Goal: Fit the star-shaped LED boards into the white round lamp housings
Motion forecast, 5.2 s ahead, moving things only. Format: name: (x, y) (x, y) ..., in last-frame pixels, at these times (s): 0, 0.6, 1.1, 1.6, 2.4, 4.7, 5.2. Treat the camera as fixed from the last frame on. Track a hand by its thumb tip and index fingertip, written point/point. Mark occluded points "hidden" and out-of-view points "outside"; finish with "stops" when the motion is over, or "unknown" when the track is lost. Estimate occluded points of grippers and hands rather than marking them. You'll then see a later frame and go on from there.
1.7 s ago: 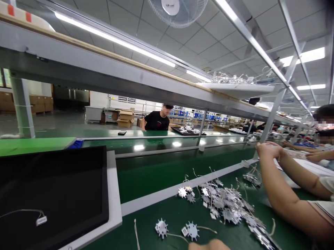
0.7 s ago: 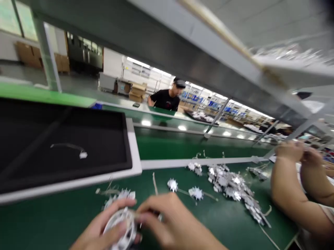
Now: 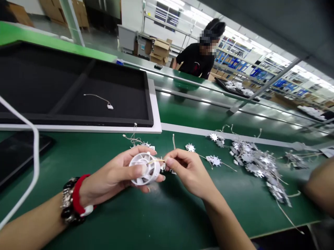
white round lamp housing: (145, 169) (138, 154) (138, 152) (135, 170) (135, 182) hidden hidden
star-shaped LED board: (163, 167) (163, 167) (174, 154) (166, 152) (153, 163) hidden hidden
left hand: (153, 164)/(156, 154) (146, 145)/(148, 146) (142, 141)/(148, 141) (152, 151)/(158, 158) (153, 163)/(153, 176) unknown
right hand: (166, 158)/(165, 167) (162, 174)/(160, 163) (174, 153)/(174, 154) (169, 151)/(172, 155) (157, 158)/(155, 171) unknown

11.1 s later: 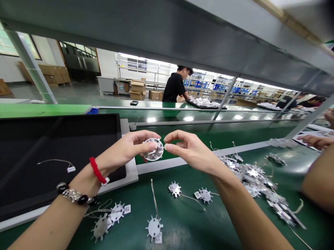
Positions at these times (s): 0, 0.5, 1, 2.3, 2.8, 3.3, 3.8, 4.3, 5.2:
white round lamp housing: (153, 149) (151, 151) (154, 154) (154, 126) (145, 119) hidden hidden hidden hidden
star-shaped LED board: (154, 149) (152, 151) (154, 153) (154, 126) (145, 118) hidden hidden hidden hidden
white round lamp housing: (133, 126) (133, 126) (133, 126) (133, 126) (133, 126) (133, 126) (151, 129) (163, 142) (153, 131)
left hand: (162, 144)/(161, 141) (156, 143)/(157, 141) (161, 151)/(157, 146) unknown
right hand: (162, 148)/(163, 147) (162, 146)/(164, 154) (155, 154)/(155, 157) (154, 125)/(157, 126) (144, 118)/(148, 118) (130, 117)/(133, 118) (134, 108)/(139, 108) (163, 120)/(166, 117) (162, 129)/(163, 125)

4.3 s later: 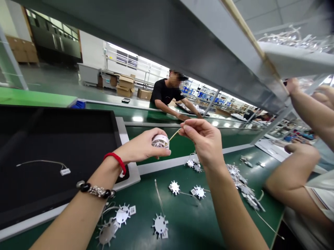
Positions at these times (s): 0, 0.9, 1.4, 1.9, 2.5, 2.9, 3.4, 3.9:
white round lamp housing: (160, 143) (151, 133) (142, 120) (145, 130) (153, 146) (153, 146) (157, 148) (158, 153)
star-shaped LED board: (160, 224) (160, 224) (162, 225) (160, 206) (168, 145) (170, 143) (167, 147) (164, 153)
left hand: (174, 153)/(168, 141) (167, 132)/(163, 130) (151, 118)/(149, 118) (161, 126)/(156, 125) (170, 137)/(165, 139) (173, 135)/(167, 141) (173, 132)/(168, 145) (177, 142)/(169, 152)
right hand: (182, 125)/(184, 123) (172, 132)/(171, 128) (165, 225)/(153, 221) (165, 203)/(156, 205) (175, 139)/(172, 137) (176, 138)/(174, 136) (174, 141)/(172, 139) (170, 143)/(168, 144)

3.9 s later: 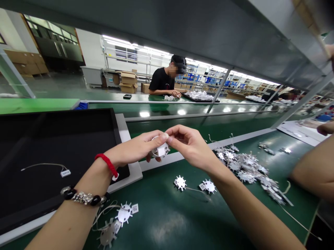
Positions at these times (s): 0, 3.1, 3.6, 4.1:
white round lamp housing: (158, 148) (154, 181) stops
star-shaped LED board: (161, 148) (172, 141) (167, 134) (168, 130)
right hand: (165, 137)/(163, 138) (174, 125)/(174, 130) (166, 132)/(168, 130) (178, 122)/(173, 125)

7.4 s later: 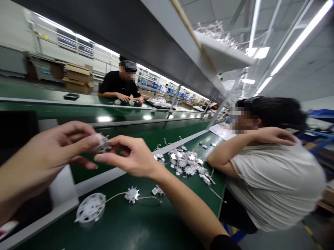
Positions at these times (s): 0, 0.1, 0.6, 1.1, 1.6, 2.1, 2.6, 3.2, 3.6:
white round lamp housing: (91, 209) (91, 209) (91, 209) (91, 209) (91, 209) (91, 209) (97, 205) (91, 158) (93, 155)
star-shaped LED board: (101, 144) (106, 144) (104, 145) (101, 145) (101, 147) (114, 141) (108, 160) (111, 158) (115, 156)
right hand: (100, 159)/(104, 153) (99, 159)/(102, 154) (106, 151)/(103, 153) (106, 150)/(106, 154) (108, 148)/(106, 154) (116, 145)/(118, 152) (111, 161)/(117, 166) (113, 160)/(118, 165) (116, 157)/(124, 162)

